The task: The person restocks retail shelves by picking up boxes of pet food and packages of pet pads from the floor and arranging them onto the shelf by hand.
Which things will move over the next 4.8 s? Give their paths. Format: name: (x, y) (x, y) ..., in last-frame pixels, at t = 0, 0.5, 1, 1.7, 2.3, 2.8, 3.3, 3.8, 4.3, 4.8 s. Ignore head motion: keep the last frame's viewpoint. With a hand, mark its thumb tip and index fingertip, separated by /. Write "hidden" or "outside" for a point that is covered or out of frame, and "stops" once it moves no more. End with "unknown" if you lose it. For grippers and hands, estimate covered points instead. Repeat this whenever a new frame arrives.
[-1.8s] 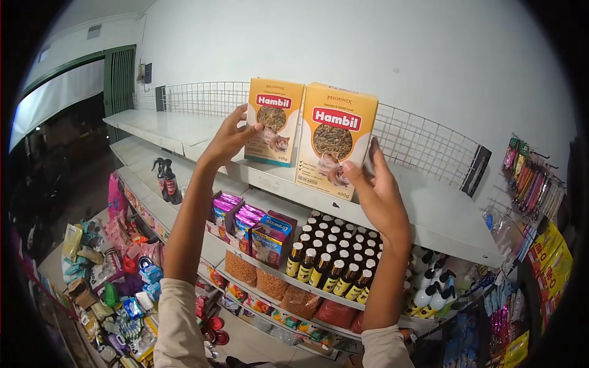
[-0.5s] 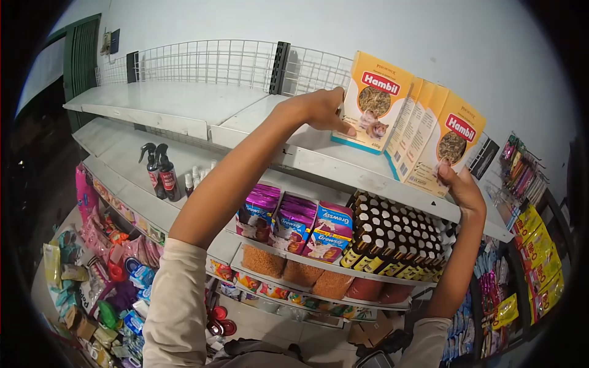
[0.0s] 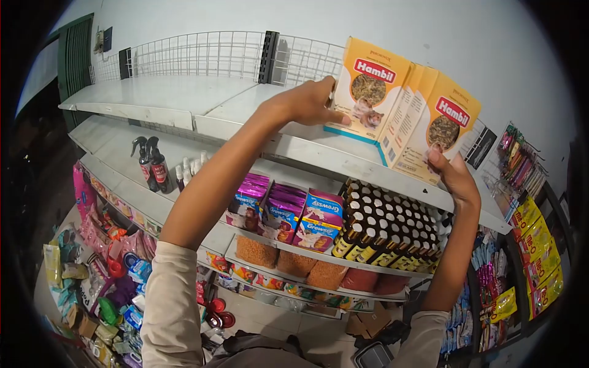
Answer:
yellow Hambil hamster food box: hidden hidden hidden (161, 292) (187, 306) (192, 308) (188, 304) (304, 253) (430, 88) (374, 93)
left hand: (350, 124)/(335, 92) (348, 120)/(337, 95) (276, 252)/(286, 233) (173, 284)/(181, 284) (185, 306)/(179, 304) (192, 312)/(189, 310) (177, 299)/(175, 299) (277, 290)/(264, 255) (400, 102)/(368, 61) (360, 98)/(338, 65)
right hand: (431, 149)/(428, 140) (432, 149)/(425, 135) (471, 238)/(464, 202) (190, 293)/(191, 295) (195, 300)/(200, 302) (190, 302)/(195, 302) (186, 296)/(190, 297) (307, 282)/(305, 247) (493, 183)/(500, 156) (480, 128)/(453, 113)

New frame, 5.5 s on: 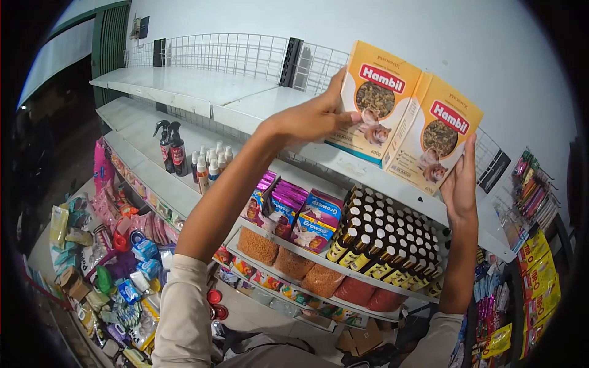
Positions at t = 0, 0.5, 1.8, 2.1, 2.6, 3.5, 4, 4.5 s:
yellow Hambil hamster food box: (196, 306) (196, 306) (196, 306) (196, 306) (196, 306) (196, 306) (193, 303) (220, 280)
left hand: (368, 120)/(354, 68) (375, 125)/(364, 86) (207, 161)/(205, 133) (171, 274)/(175, 273) (192, 308)/(192, 310) (192, 309)/(186, 306) (175, 299)/(175, 296) (214, 276)/(201, 263)
right hand: (476, 134)/(441, 126) (448, 155)/(430, 145) (427, 229)/(398, 193) (202, 228)/(199, 233) (202, 280)/(202, 288) (188, 289)/(195, 289) (184, 291)/(189, 292) (233, 273)/(233, 266)

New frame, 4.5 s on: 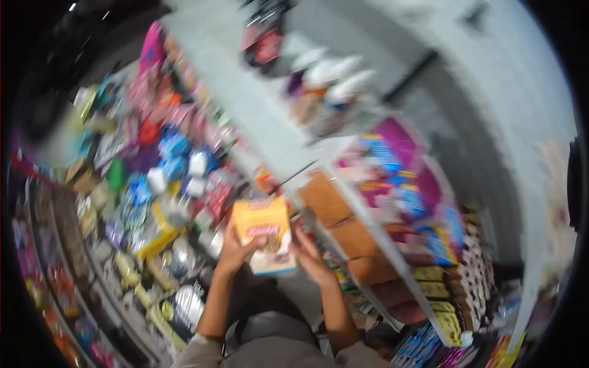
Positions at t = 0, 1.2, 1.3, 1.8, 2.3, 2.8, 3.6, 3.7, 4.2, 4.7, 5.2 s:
yellow Hambil hamster food box: (264, 236) hidden hidden (566, 160) (566, 171) hidden hidden hidden hidden hidden hidden

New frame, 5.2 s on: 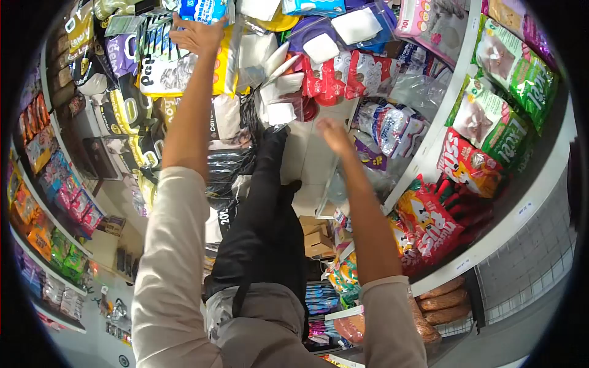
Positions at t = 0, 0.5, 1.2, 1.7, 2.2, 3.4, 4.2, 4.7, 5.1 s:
white pads in clear plastic bag: (256, 52) (256, 55) (350, 167) outside outside hidden hidden hidden hidden
white pads in clear plastic bag: (320, 48) (320, 48) (320, 48) (320, 48) (320, 48) (320, 48) (320, 48) (320, 48) (306, 62)
left hand: (226, 13)/(180, 21) (261, 87)/(251, 85) (353, 237)/(344, 235) outside outside outside (272, 119)/(251, 109) (269, 70)/(248, 64) (264, 75)/(254, 70)
right hand: (316, 120)/(316, 122) (317, 144)/(315, 147) (341, 242)/(354, 228) outside outside outside (324, 127)/(321, 128) (293, 80)/(295, 69) (295, 95)/(299, 88)

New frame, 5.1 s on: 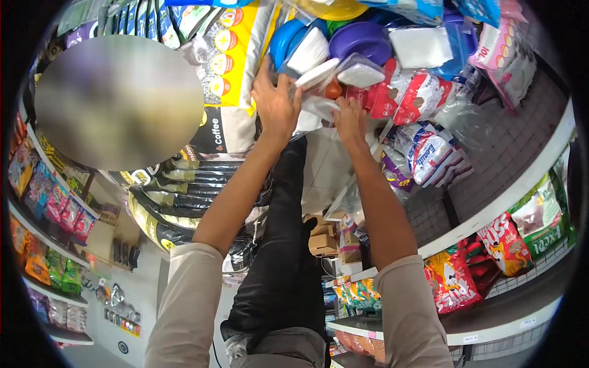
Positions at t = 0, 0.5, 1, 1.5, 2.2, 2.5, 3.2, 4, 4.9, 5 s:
white pads in clear plastic bag: (361, 74) (347, 152) (387, 338) outside outside outside outside outside outside hidden
left hand: (302, 87)/(289, 79) (308, 111)/(293, 95) (400, 319)/(409, 301) outside outside outside outside outside outside outside
right hand: (334, 110)/(341, 102) (353, 123)/(358, 113) (422, 313)/(425, 298) outside outside outside outside outside outside outside

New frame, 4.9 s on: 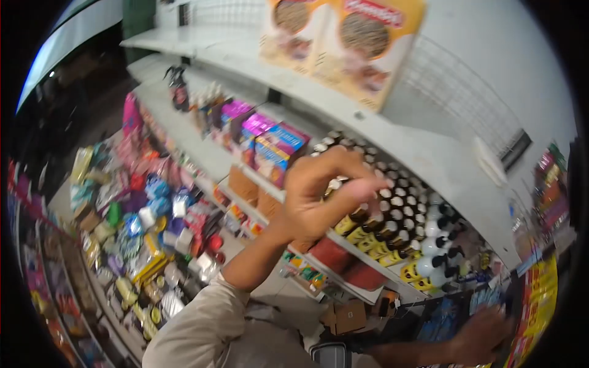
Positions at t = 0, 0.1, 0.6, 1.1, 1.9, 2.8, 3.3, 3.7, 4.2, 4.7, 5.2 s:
bunch of bagged white pads: (206, 267) (206, 267) (206, 267) (206, 267) (201, 265) (202, 262) (216, 254) (194, 236) (182, 218) (293, 229) (552, 180)
left hand: (368, 181)/(371, 180) (267, 183)/(277, 184) (129, 223)/(134, 221) (201, 262)/(206, 267) (202, 273)/(202, 277) (197, 269)/(198, 262) (195, 273)/(196, 272) (193, 239)/(194, 241) (176, 214)/(169, 207) (279, 259)/(269, 194) (549, 197)/(542, 136)
right hand: (511, 332)/(524, 303) (459, 346)/(452, 322) (205, 229)/(200, 234) (208, 241)/(212, 245) (214, 263)/(217, 261) (209, 258)/(208, 258) (226, 250)/(224, 251) (197, 241)/(199, 241) (197, 217)/(203, 206) (340, 295)/(370, 233) unknown

